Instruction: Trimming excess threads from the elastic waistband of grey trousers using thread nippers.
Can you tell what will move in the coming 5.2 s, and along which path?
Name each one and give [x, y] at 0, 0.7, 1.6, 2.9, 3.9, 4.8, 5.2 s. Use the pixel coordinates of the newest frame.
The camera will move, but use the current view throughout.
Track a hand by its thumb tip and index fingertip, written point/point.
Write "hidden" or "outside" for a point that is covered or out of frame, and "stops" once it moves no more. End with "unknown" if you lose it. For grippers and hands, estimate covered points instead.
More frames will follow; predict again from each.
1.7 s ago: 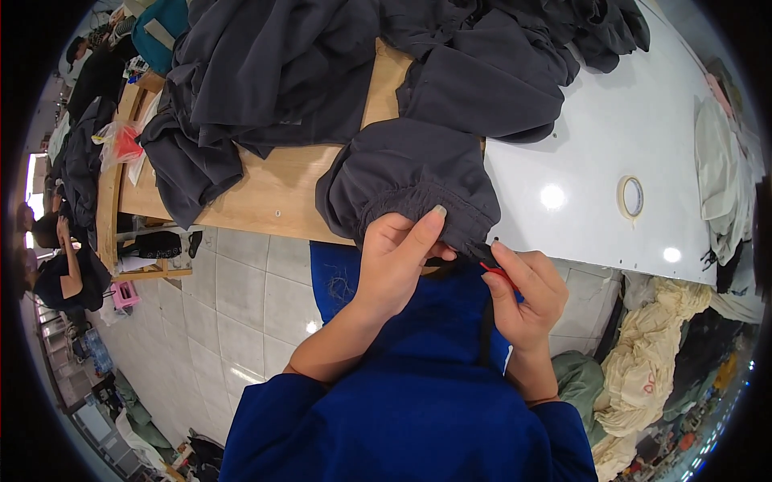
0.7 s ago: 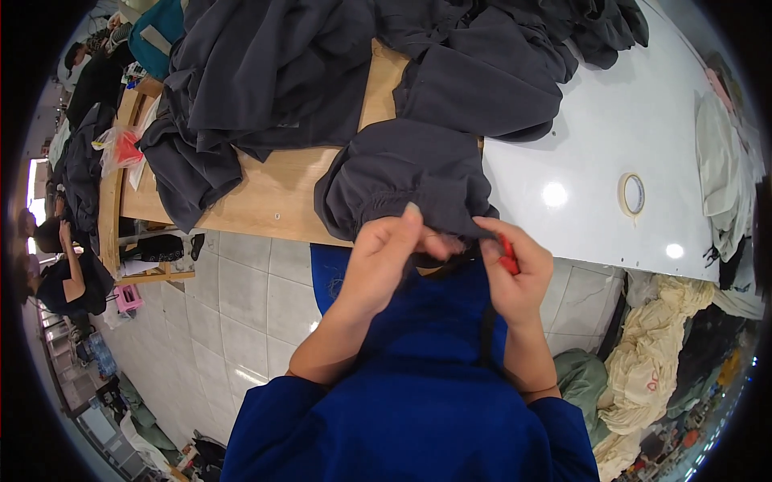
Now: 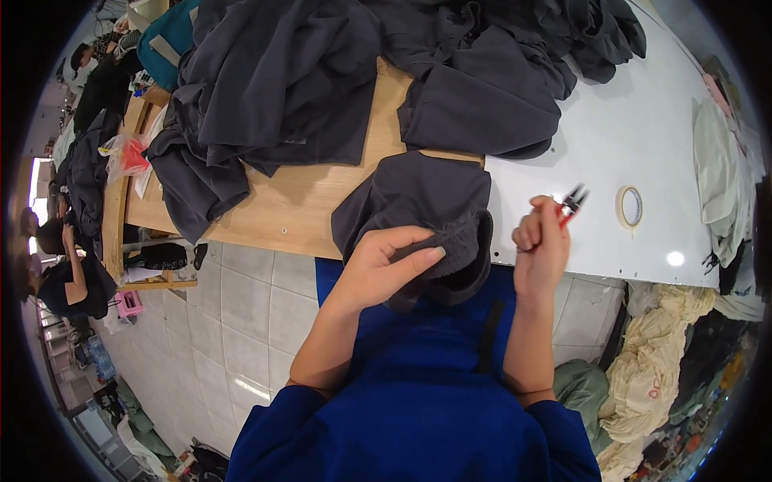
red thread nippers: [568, 208] [528, 211] [541, 231] [509, 292] [497, 253] [501, 305] [469, 354]
left hand: [438, 256]/[444, 248] [430, 243]/[445, 237] [455, 264]/[454, 252] [423, 238]/[430, 232] [428, 255]/[442, 253] [448, 268]/[453, 252] [434, 252]/[444, 241]
right hand: [544, 205]/[526, 206] [505, 211]/[494, 220] [510, 225]/[495, 228] [455, 293]/[479, 265] [475, 240]/[468, 226] [460, 268]/[474, 243] [433, 323]/[440, 312]

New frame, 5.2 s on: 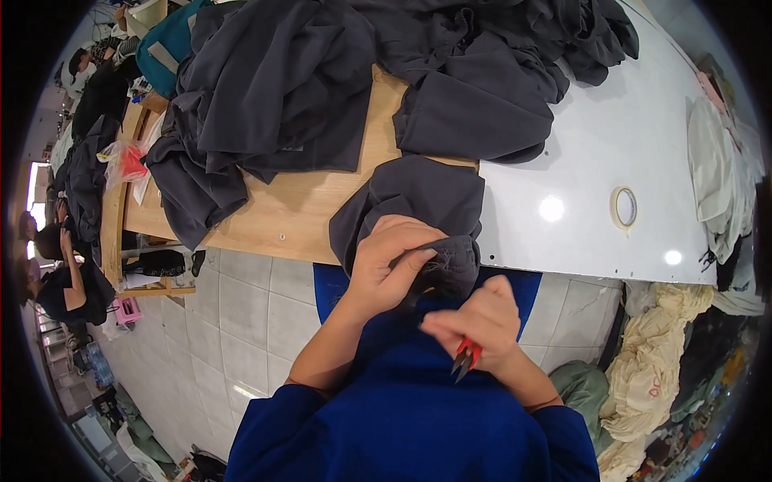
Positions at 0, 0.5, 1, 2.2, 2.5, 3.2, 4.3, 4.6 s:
grey trousers: [416, 207] [413, 214] [413, 216] [410, 220] stops
red thread nippers: [467, 355] [497, 274] [484, 269] [482, 277] [466, 306] [488, 276] stops
left hand: [431, 255]/[440, 244] [430, 267]/[442, 255] [432, 272]/[446, 260] [442, 281]/[451, 272] [440, 275]/[451, 264] [435, 262]/[444, 255] [443, 268]/[450, 256] [443, 270]/[448, 257]
right hand: [431, 326]/[437, 314] [479, 286]/[491, 254] [469, 281]/[479, 253] [474, 292]/[487, 266] [458, 328]/[466, 283] [473, 287]/[487, 254] [469, 289]/[479, 257] [470, 290]/[481, 261]

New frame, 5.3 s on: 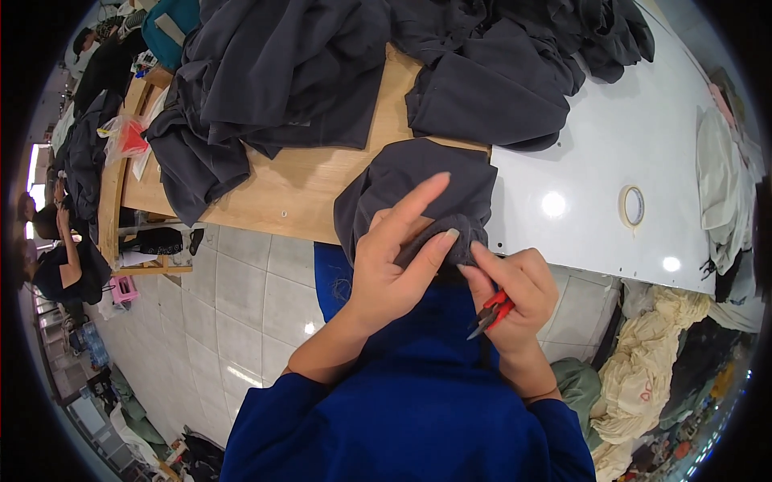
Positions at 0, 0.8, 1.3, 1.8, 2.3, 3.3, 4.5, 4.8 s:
red thread nippers: [493, 312] [513, 269] [504, 265] [501, 266] [498, 270] [503, 275] [499, 278] [481, 298]
left hand: [448, 239]/[444, 187] [447, 248]/[457, 210] [449, 254]/[450, 191] [449, 253]/[456, 199] [454, 256]/[462, 209] [440, 244]/[446, 201] [448, 242]/[446, 198] [443, 241]/[442, 194]
right hand: [456, 280]/[476, 250] [490, 291]/[510, 250] [487, 282]/[503, 248] [488, 285]/[502, 251] [486, 287]/[498, 257] [486, 288]/[506, 255] [479, 286]/[492, 259] [472, 314]/[484, 275]

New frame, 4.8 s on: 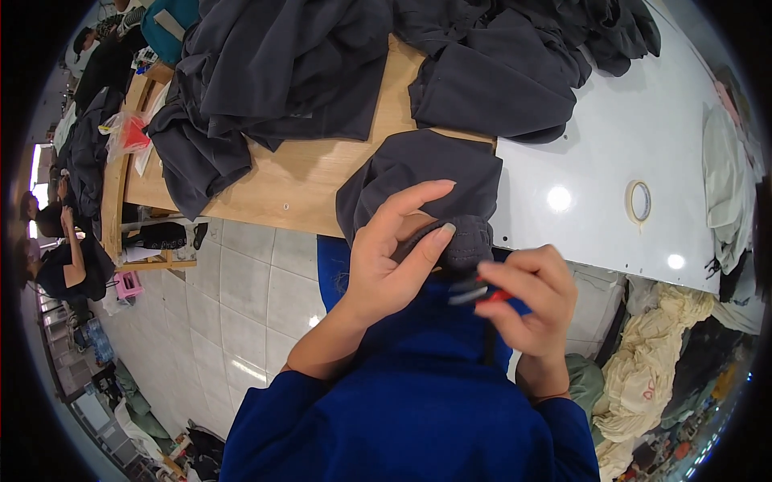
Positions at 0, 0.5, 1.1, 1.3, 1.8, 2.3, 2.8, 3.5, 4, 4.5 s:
grey trousers: [422, 178] [419, 180] [419, 179] [421, 178] [426, 186] [415, 192] [409, 197] [408, 193] [424, 181] [426, 171]
red thread nippers: [485, 293] [516, 264] [500, 315] [495, 325] [507, 323] [509, 221] [457, 230] [546, 213] [534, 205] [506, 247]
left hand: [446, 234]/[445, 186] [447, 240]/[444, 190] [454, 242]/[455, 186] [456, 241]/[455, 185] [441, 227]/[411, 149] [335, 145]/[335, 117] [350, 213]/[345, 201] [285, 193]/[302, 172] [330, 207]/[343, 191] [389, 166]/[424, 163]
right hand: [475, 309]/[487, 270] [489, 277]/[513, 235] [465, 291]/[478, 275] [463, 292]/[473, 273] [463, 313]/[475, 270] [481, 207]/[480, 188] [444, 221]/[454, 195] [544, 204]/[544, 188] [528, 195]/[523, 177] [478, 240]/[489, 202]

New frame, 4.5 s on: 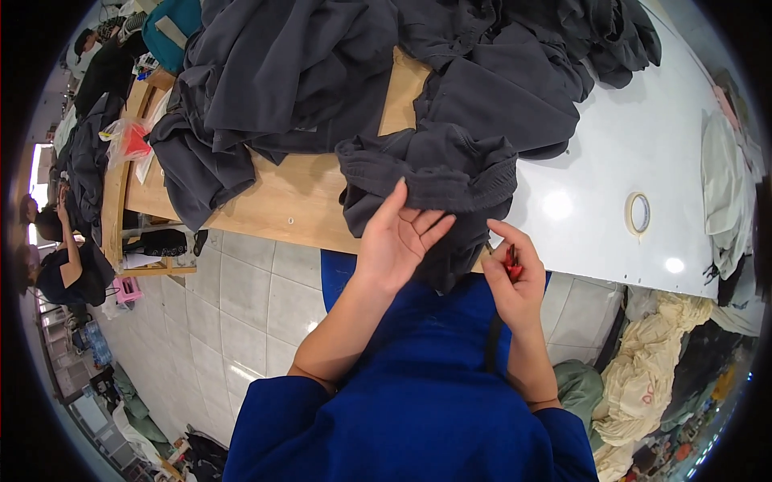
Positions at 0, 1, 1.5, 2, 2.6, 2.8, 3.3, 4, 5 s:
red thread nippers: [510, 264] [490, 317] [508, 247] [510, 245] [508, 250] [507, 252] [510, 255] [507, 318] [516, 273]
left hand: [396, 183]/[430, 180] [420, 214]/[452, 212] [429, 223]/[447, 211] [435, 231]/[448, 221] [443, 240]/[453, 232] [444, 240]/[454, 233] [438, 235]/[453, 229] [427, 224]/[459, 230] [428, 221]/[468, 232]
right hand: [483, 256]/[494, 219] [464, 280]/[474, 274] [491, 255]/[510, 224] [503, 250]/[510, 226] [503, 259]/[508, 234] [501, 261]/[507, 237] [501, 264]/[511, 237] [463, 304]/[486, 284] [490, 240]/[501, 232]

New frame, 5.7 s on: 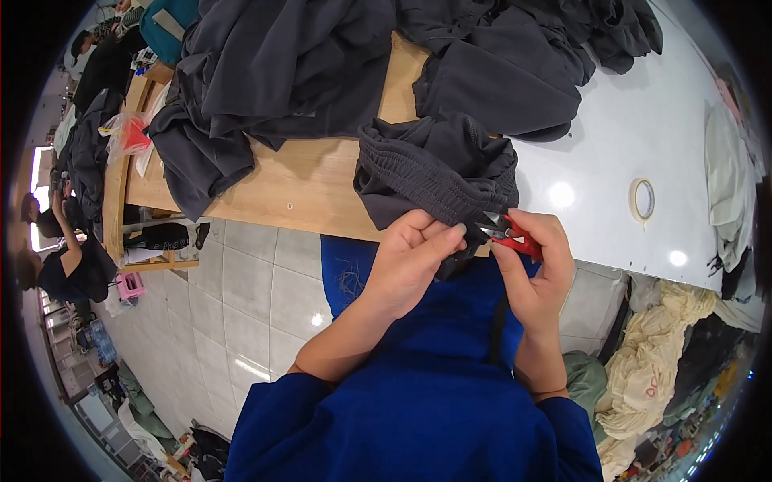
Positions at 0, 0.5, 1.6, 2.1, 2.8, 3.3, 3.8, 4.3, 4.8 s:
red thread nippers: [513, 237] [502, 237] [506, 237] [513, 271] [496, 304] [499, 275] [508, 289] [544, 303] [512, 246]
left hand: [449, 228]/[462, 209] [457, 246]/[468, 213] [452, 232]/[468, 213] [421, 212]/[466, 203] [429, 203]/[463, 184] [434, 200]/[464, 192] [433, 201]/[459, 192] [434, 214]/[453, 198] [447, 233]/[452, 208]
right hand: [497, 248]/[514, 215] [500, 243]/[510, 218] [498, 243]/[512, 217] [482, 266]/[506, 238] [477, 265]/[486, 264] [472, 242]/[483, 234] [472, 259]/[492, 241] [514, 285]/[505, 275] [483, 249]/[504, 222]

